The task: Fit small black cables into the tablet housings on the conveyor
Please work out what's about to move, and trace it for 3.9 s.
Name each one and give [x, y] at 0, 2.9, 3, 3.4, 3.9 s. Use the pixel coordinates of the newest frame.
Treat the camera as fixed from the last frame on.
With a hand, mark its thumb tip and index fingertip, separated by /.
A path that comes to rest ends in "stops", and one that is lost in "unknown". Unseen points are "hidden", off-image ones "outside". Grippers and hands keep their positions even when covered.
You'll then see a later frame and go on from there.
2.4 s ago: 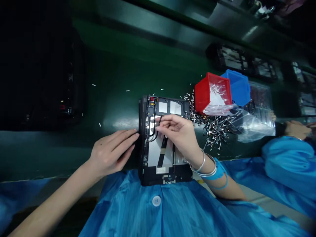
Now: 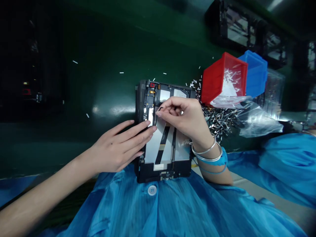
small black cable: hidden [245, 127] [254, 126] [252, 124] [233, 127]
right hand: [158, 113]/[160, 114] [251, 122]/[245, 122] [264, 122]/[257, 122] [261, 121]/[258, 121] [247, 119]/[244, 123]

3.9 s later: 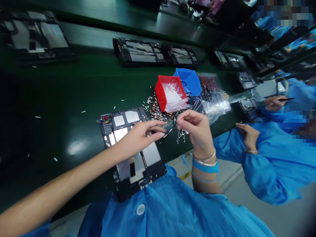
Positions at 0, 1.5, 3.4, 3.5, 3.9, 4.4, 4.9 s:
black tablet housing with silver panels: [139, 52] [139, 52] [102, 133] [108, 144] [135, 141] stops
small black cable: [172, 127] [147, 118] [174, 102] [172, 105] [130, 143] [110, 137] [111, 135]
left hand: [162, 131]/[167, 128] [143, 121]/[150, 103] [112, 170]/[103, 171] [123, 189]/[119, 184] outside/[162, 219] [98, 164]/[101, 148] [101, 162]/[104, 147]
right hand: [176, 119]/[178, 121] [150, 118]/[147, 123] [175, 102]/[176, 103] [171, 105]/[174, 105] [129, 136]/[131, 127] [112, 136]/[109, 133] [113, 130]/[113, 132]

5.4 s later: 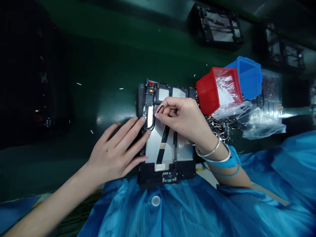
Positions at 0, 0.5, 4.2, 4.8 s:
small black cable: hidden hidden [242, 135] [266, 138]
left hand: [146, 154]/[151, 132] [148, 155]/[152, 136] [227, 82]/[230, 72] [229, 125]/[235, 118]
right hand: [158, 115]/[158, 117] [157, 113]/[158, 115] [248, 136]/[243, 138] [276, 140]/[266, 141]

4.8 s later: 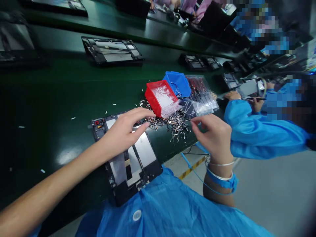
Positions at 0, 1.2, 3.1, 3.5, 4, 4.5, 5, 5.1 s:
black tablet housing with silver panels: [113, 51] [113, 51] hidden [133, 51] [110, 86] [132, 159] [129, 155] [129, 155]
small black cable: [189, 122] [141, 115] [145, 106] [148, 107] [169, 100] [114, 162] [103, 162] [103, 163]
left hand: [151, 122]/[157, 116] [142, 117]/[145, 104] unknown
right hand: [193, 121]/[190, 124] [144, 115]/[141, 117] [152, 108]/[144, 108] [155, 106]/[148, 107] [173, 99]/[175, 99] [113, 156]/[116, 148] [102, 157]/[100, 156] [101, 158]/[100, 156]

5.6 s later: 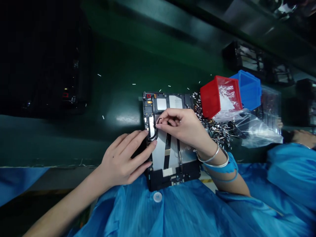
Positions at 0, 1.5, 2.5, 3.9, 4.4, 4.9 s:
black tablet housing with silver panels: [170, 140] [170, 140] [170, 140] hidden hidden outside
small black cable: [157, 130] [158, 119] [156, 121] hidden hidden hidden
small black cable: hidden hidden hidden hidden [222, 137] [229, 139]
left hand: [148, 158]/[153, 144] [152, 144]/[159, 129] [157, 156]/[157, 132] unknown
right hand: [156, 125]/[158, 126] [171, 115]/[170, 106] [157, 113]/[160, 115] [209, 132]/[200, 113] [226, 141]/[222, 139] [232, 139]/[230, 141]

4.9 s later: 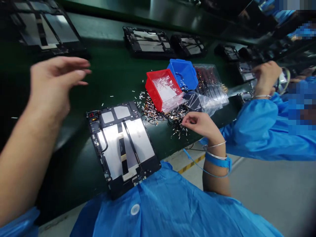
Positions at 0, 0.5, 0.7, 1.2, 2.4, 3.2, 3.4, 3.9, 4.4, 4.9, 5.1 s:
black tablet housing with silver panels: [148, 42] [148, 42] [148, 42] [148, 42] [148, 42] [148, 42] [148, 42] [142, 31] [125, 41] [111, 157] [103, 157]
small black cable: [181, 124] [154, 125] [150, 123] [149, 116] [143, 117] [141, 102] [153, 100] [156, 101] [173, 99] [145, 116] [112, 146]
right hand: [183, 123]/[182, 125] [160, 123]/[156, 128] [154, 124]/[148, 125] [153, 119]/[147, 120] [144, 117]/[141, 119] [152, 101]/[145, 97] [158, 99]/[153, 100] [162, 102]/[155, 101] [175, 93]/[171, 96] [145, 109]/[147, 105] [108, 139]/[108, 127]

